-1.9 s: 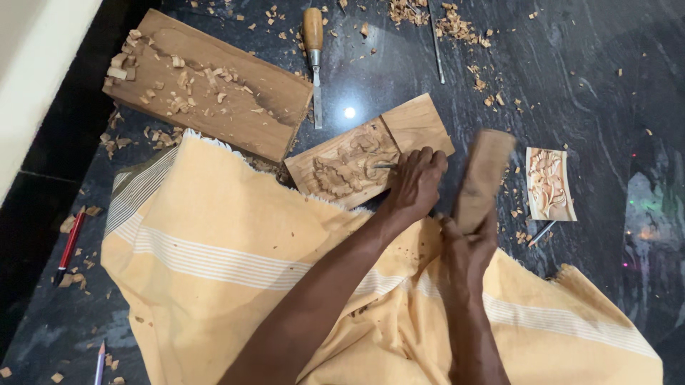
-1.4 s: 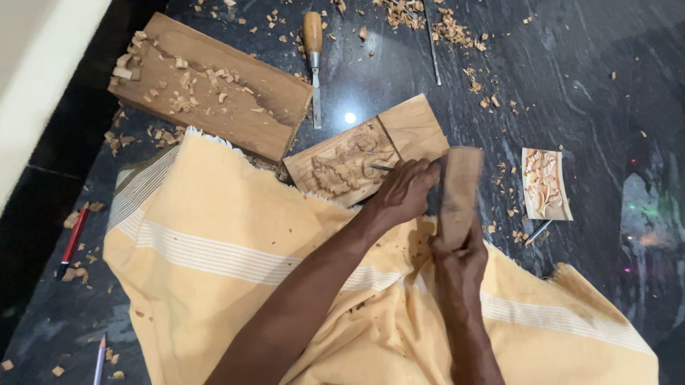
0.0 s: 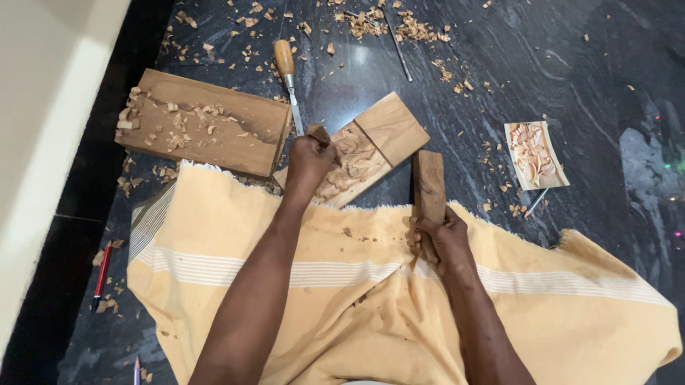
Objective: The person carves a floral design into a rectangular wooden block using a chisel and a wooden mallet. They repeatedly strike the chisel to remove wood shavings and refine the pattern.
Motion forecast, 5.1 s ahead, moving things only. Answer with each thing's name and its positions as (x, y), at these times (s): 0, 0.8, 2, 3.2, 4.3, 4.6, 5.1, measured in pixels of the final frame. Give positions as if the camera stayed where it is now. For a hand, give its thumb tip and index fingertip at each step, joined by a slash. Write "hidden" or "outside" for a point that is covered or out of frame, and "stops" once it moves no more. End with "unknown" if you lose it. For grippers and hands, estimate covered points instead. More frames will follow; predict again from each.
wooden mallet: (430, 198) (462, 154) (394, 79) (405, 99) (362, 109) (353, 111) (402, 84)
small dark carving chisel: (323, 142) (328, 140) (343, 137) (326, 131) (338, 137) (347, 139) (330, 132)
left hand: (334, 146)/(335, 147) (341, 144)/(343, 144) (352, 145)/(346, 143) (341, 137)/(345, 140) (348, 146)/(348, 143) (354, 150)/(349, 144) (345, 137)/(347, 138)
right hand: (415, 221)/(421, 210) (429, 199)/(457, 178) (386, 136)/(424, 71) (417, 155)/(438, 93) (410, 133)/(387, 90) (402, 134)/(375, 89) (426, 140)/(448, 75)

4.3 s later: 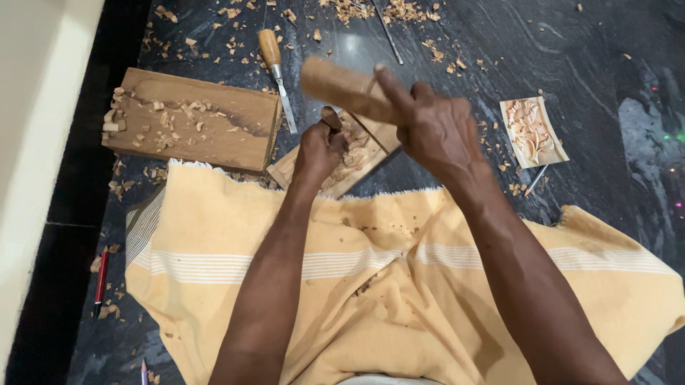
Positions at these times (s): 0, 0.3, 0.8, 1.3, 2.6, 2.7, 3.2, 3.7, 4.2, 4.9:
wooden mallet: (355, 93) (346, 95) (395, 62) (391, 65) (371, 105) (383, 80) (391, 74) (402, 63) (429, 82) (437, 96)
small dark carving chisel: (334, 124) (343, 126) (326, 119) (339, 125) (348, 126) (340, 121) (333, 122) (338, 120) (319, 114) (334, 122)
left hand: (345, 133)/(345, 130) (351, 137)/(346, 131) (342, 124)/(344, 125) (351, 134)/(349, 134) (356, 134)/(353, 127) (350, 134)/(346, 129) (347, 131)/(346, 130) (347, 128)/(343, 126) (333, 119)/(335, 121) (347, 133)/(343, 128)
right hand: (408, 115)/(380, 71) (399, 117)/(367, 70) (423, 121)/(442, 48) (420, 123)/(438, 50) (418, 145)/(405, 87) (419, 134)/(419, 72) (415, 129)/(433, 64) (423, 121)/(446, 51) (431, 147)/(470, 81) (430, 162)/(479, 96)

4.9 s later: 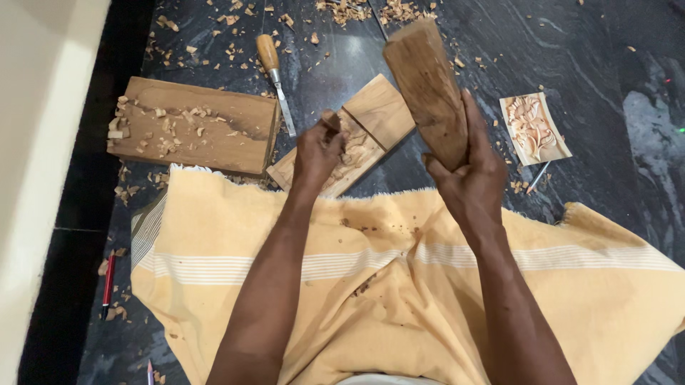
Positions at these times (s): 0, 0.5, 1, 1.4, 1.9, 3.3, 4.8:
wooden mallet: (429, 94) (370, 103) (453, 159) (444, 163) stops
small dark carving chisel: (332, 125) (341, 126) (284, 109) (350, 128) (464, 146) hidden (397, 121)
carved wooden block: (346, 140) (346, 140) (346, 140) (346, 140) (350, 143) (401, 111) (387, 128)
left hand: (344, 135)/(341, 130) (350, 136)/(347, 130) (299, 106)/(298, 107) (359, 127)/(366, 123) (389, 173)/(357, 110) (400, 150)/(370, 109) (373, 131)/(329, 90)
right hand: (425, 160)/(469, 92) (409, 149)/(403, 93) (437, 181)/(447, 169) (436, 160)/(440, 147) (476, 159)/(466, 149) (477, 164)/(475, 154) (403, 145)/(408, 106)

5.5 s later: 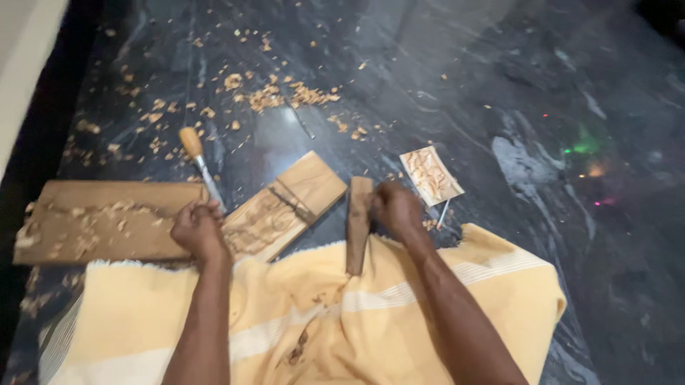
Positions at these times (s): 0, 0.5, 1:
right hand: (378, 200)/(379, 192) (361, 212)/(367, 211) (360, 215)/(366, 213)

